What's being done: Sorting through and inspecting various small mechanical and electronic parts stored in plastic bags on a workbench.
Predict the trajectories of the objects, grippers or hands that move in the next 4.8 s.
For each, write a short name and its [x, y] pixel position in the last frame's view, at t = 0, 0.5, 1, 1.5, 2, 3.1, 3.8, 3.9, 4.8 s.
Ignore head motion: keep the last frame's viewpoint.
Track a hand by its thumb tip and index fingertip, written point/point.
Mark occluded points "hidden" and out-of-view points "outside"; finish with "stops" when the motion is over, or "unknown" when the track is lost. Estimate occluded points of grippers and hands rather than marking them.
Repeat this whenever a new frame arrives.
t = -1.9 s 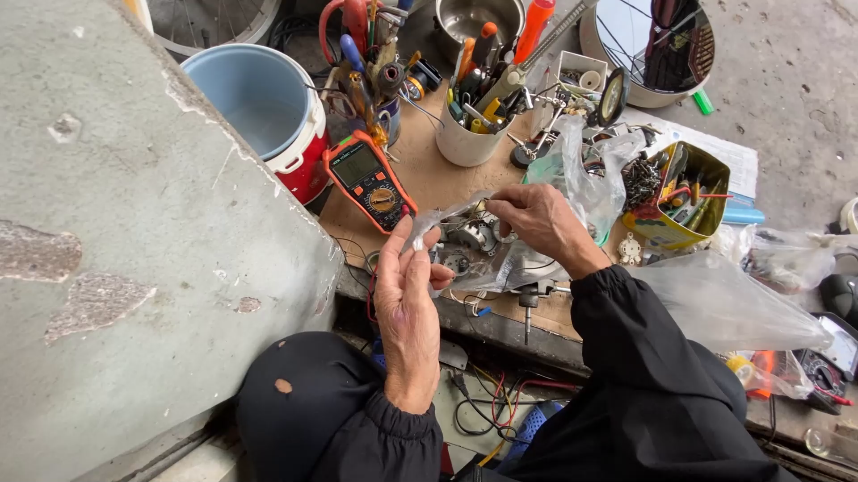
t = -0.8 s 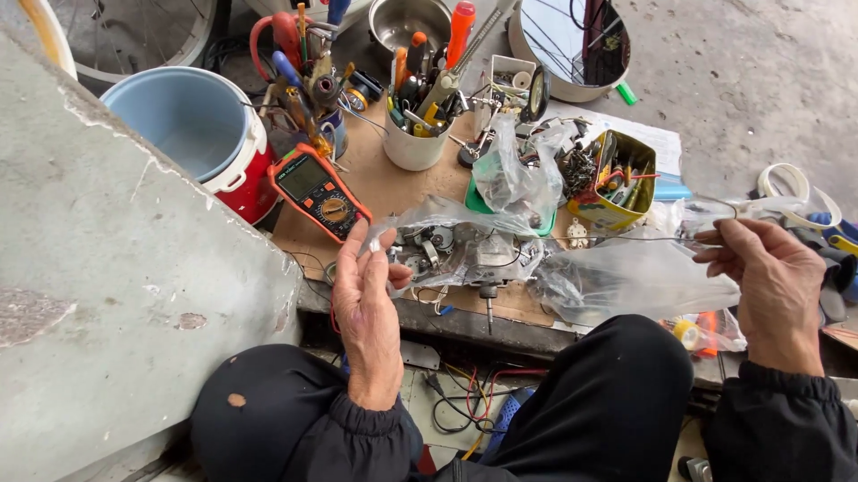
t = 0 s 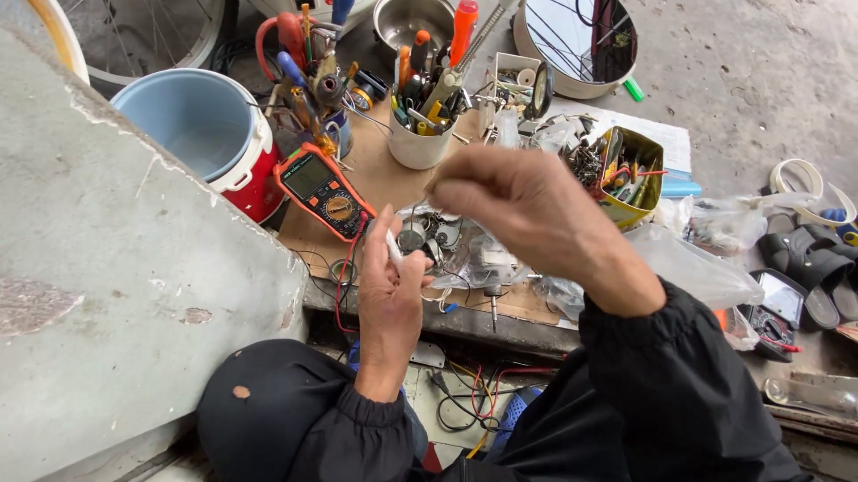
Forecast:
translucent plastic bag of dark round parts: [677, 272] [677, 272] [677, 272] [677, 272] [677, 272] [677, 272] [677, 272] [677, 272] [681, 289]
long thin dark wire: [418, 208] [413, 241] [385, 216] [420, 217] hidden hidden hidden hidden hidden
left hand: [418, 260]/[389, 209] [389, 222]/[409, 219] [396, 224]/[407, 216] [404, 228]/[411, 217] [425, 278]/[424, 287] [399, 212]/[412, 212] [401, 189]/[376, 169] [396, 189]/[374, 164] [665, 268]/[652, 267]
right hand: [443, 204]/[433, 202] [457, 264]/[459, 269] [435, 248]/[440, 264] [455, 219]/[440, 214] [519, 219]/[510, 190] [445, 222]/[452, 220] [378, 243]/[382, 218] [400, 277]/[405, 283] [756, 284]/[757, 300]

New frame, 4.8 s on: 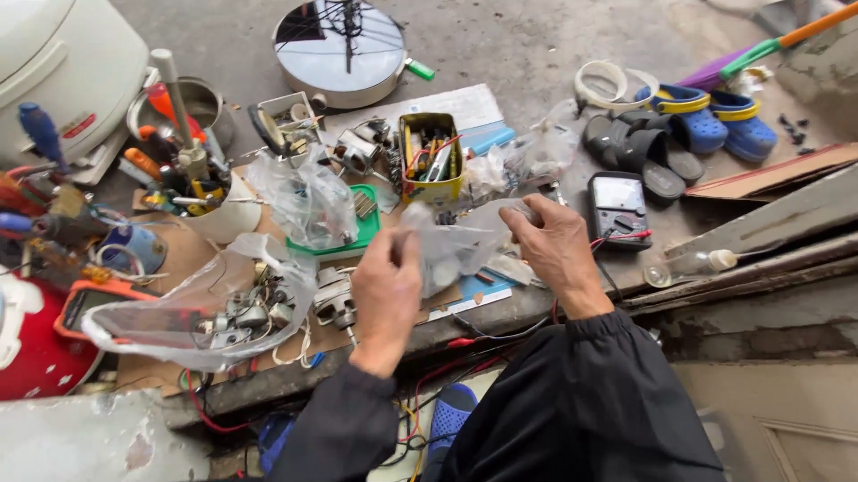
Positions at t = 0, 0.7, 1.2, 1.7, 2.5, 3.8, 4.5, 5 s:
clear plastic bag of metal parts: [221, 311] [221, 311] [221, 311] [221, 311] [173, 328] [216, 293] [224, 292] [206, 286]
translucent plastic bag of dark round parts: [459, 248] [437, 286] [436, 273] [457, 256] [249, 317] [219, 313] hidden hidden
left hand: [416, 241]/[411, 244] [384, 350]/[387, 328] [374, 322]/[373, 307] [434, 243]/[439, 239] [137, 347]/[118, 367] [169, 258]/[140, 247] [155, 255]/[161, 234] [112, 237]/[93, 223]
right hand: [506, 215]/[518, 228] [494, 263]/[486, 220] [504, 247]/[505, 242] [468, 278]/[497, 215] [255, 319]/[233, 320] [378, 265]/[377, 245] [335, 384]/[338, 376] [312, 361]/[322, 367]

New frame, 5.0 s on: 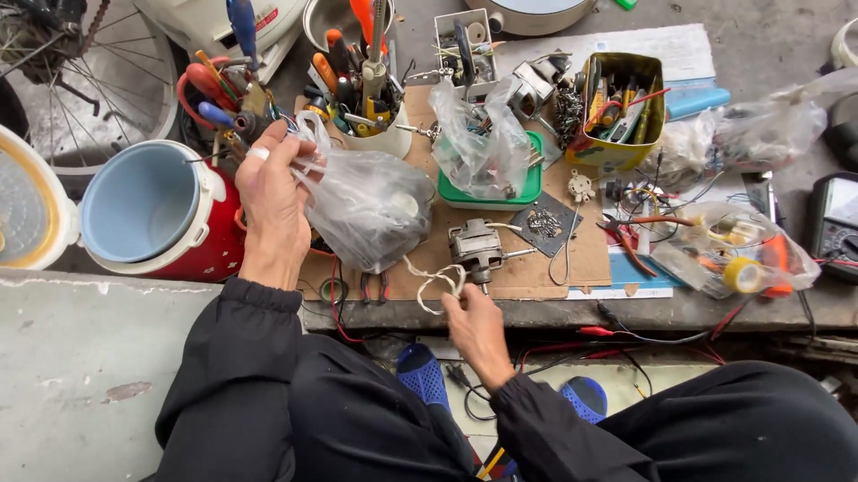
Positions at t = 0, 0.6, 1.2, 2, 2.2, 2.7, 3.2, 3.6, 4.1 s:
white looped wire with blue connector: [437, 283] [578, 277] [590, 301] [525, 317] [542, 332] [521, 282] [575, 314] [617, 293] hidden
left hand: [303, 138]/[283, 121] [398, 248]/[403, 260] [559, 353]/[562, 340] [522, 273]/[526, 265] [522, 273]/[527, 260] [537, 280]/[544, 281] [586, 317]/[581, 278] [614, 265]/[625, 267] [504, 146]/[441, 135]
right hand: [441, 298]/[447, 306] [605, 292]/[595, 305] [603, 318]/[591, 336] [539, 353]/[544, 370] [566, 341]/[563, 362] [634, 358]/[634, 323] [777, 352]/[740, 364] outside/[834, 235] [669, 183]/[664, 147]

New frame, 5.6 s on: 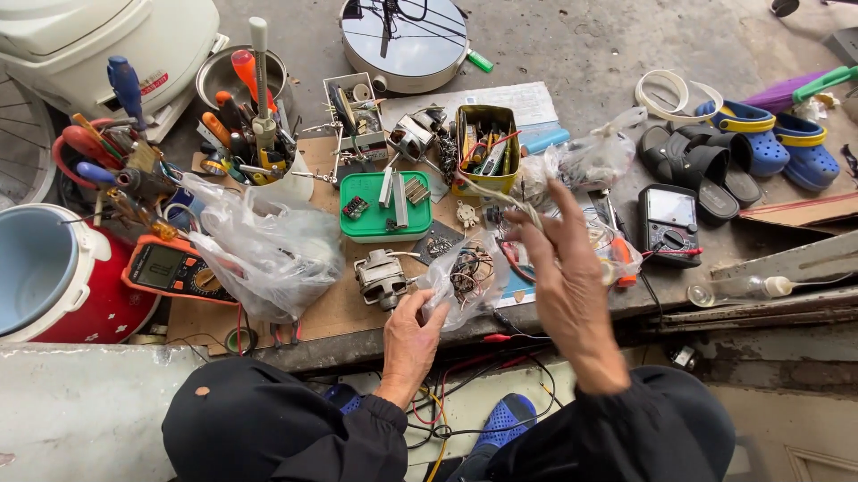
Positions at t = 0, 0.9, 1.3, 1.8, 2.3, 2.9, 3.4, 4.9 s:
clear plastic bag of tangled wires: [465, 278] [461, 292] [455, 301] [456, 302] [449, 292] [451, 300] [459, 299] [460, 294]
small component with yellow, red and black wires: hidden [506, 221] [506, 221] [506, 221] [506, 221] [506, 221] [506, 221] [550, 208]
left hand: [447, 306]/[439, 300] [427, 294]/[432, 290] [423, 298]/[426, 293] [425, 301]/[426, 293] [454, 289]/[471, 277] [454, 294]/[453, 257] [444, 289]/[449, 276] [425, 290]/[414, 297]
right hand: [529, 226]/[549, 172] [446, 300]/[443, 301] [445, 319]/[445, 316] [476, 302]/[480, 284] [476, 293]/[481, 291] [469, 291]/[473, 285] [520, 268]/[515, 273] [558, 196]/[555, 190]

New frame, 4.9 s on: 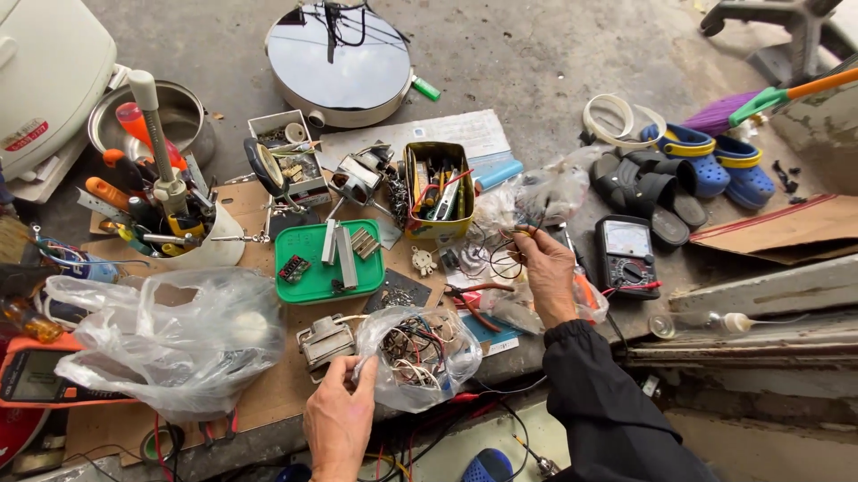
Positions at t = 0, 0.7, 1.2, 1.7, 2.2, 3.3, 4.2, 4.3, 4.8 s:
clear plastic bag of tangled wires: [417, 355] [403, 366] [401, 368] [409, 363] [400, 377] [393, 374] [366, 392] [365, 390] [394, 383]
small component with yellow, red and black wires: [512, 250] [500, 305] [477, 326] [436, 332] hidden hidden hidden hidden hidden
small part with thin black and blue wires: hidden hidden hidden hidden hidden hidden [558, 232] [553, 231] [628, 200]
left hand: [373, 364]/[362, 370] [362, 389]/[341, 363] [337, 378]/[341, 377] [368, 363]/[369, 350] [362, 385]/[383, 404] [343, 365]/[326, 356] [317, 402]/[315, 379] [318, 405]/[316, 380] [362, 369]/[348, 389]
right hand: [520, 237]/[516, 229] [518, 292]/[502, 278] [491, 315]/[470, 307] [442, 334]/[437, 322] [406, 354]/[413, 352] [529, 206]/[513, 227] [565, 246]/[571, 238] [560, 244]/[571, 238] [645, 188]/[644, 180]

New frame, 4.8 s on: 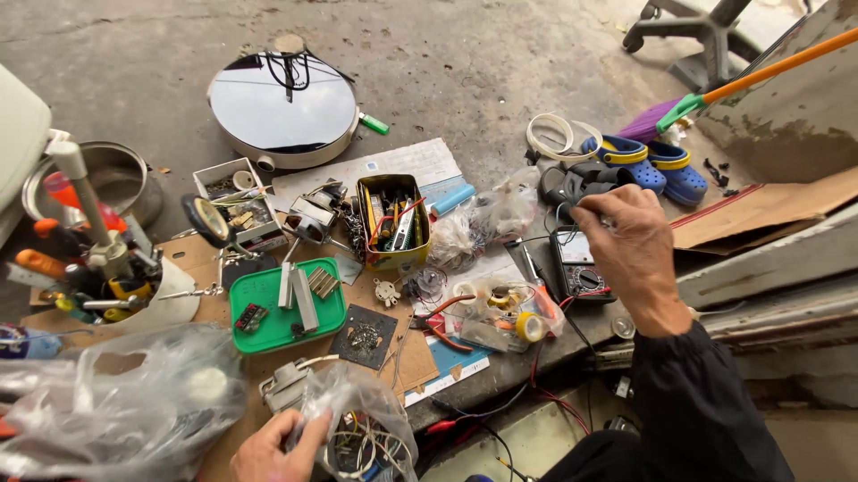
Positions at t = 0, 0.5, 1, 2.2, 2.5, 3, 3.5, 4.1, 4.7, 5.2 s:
clear plastic bag of tangled wires: [359, 431] [350, 443] [342, 436] [364, 395] [370, 394] [374, 397] [369, 394] [369, 385] [366, 399] [359, 403]
small part with thin black and blue wires: [563, 225] [416, 419] [357, 417] hidden hidden hidden hidden hidden hidden hidden
small clear plastic bag of brass parts: [507, 311] [507, 311] [507, 311] [498, 302] [492, 308] [502, 306] [499, 291] [524, 295] stops
small round black component with thin leads: [425, 284] [425, 284] [425, 284] [425, 284] [425, 284] [425, 284] [425, 284] [417, 281] [447, 250] [449, 243]
left hand: [323, 422]/[310, 444] [298, 416]/[305, 400] [296, 409]/[313, 401] [302, 399]/[316, 382] [313, 397]/[325, 379] [316, 400]/[332, 382] [317, 400]/[331, 383] [317, 397]/[331, 383] [312, 402]/[323, 389] [306, 409]/[320, 400]
right hand: [576, 212]/[575, 205] [418, 393]/[419, 377] [370, 408]/[368, 398] [506, 316]/[516, 303] [432, 336]/[420, 327] [447, 338]/[432, 302] [488, 278]/[487, 265] [429, 291]/[433, 296] [457, 278]/[456, 277] [458, 270]/[452, 268]

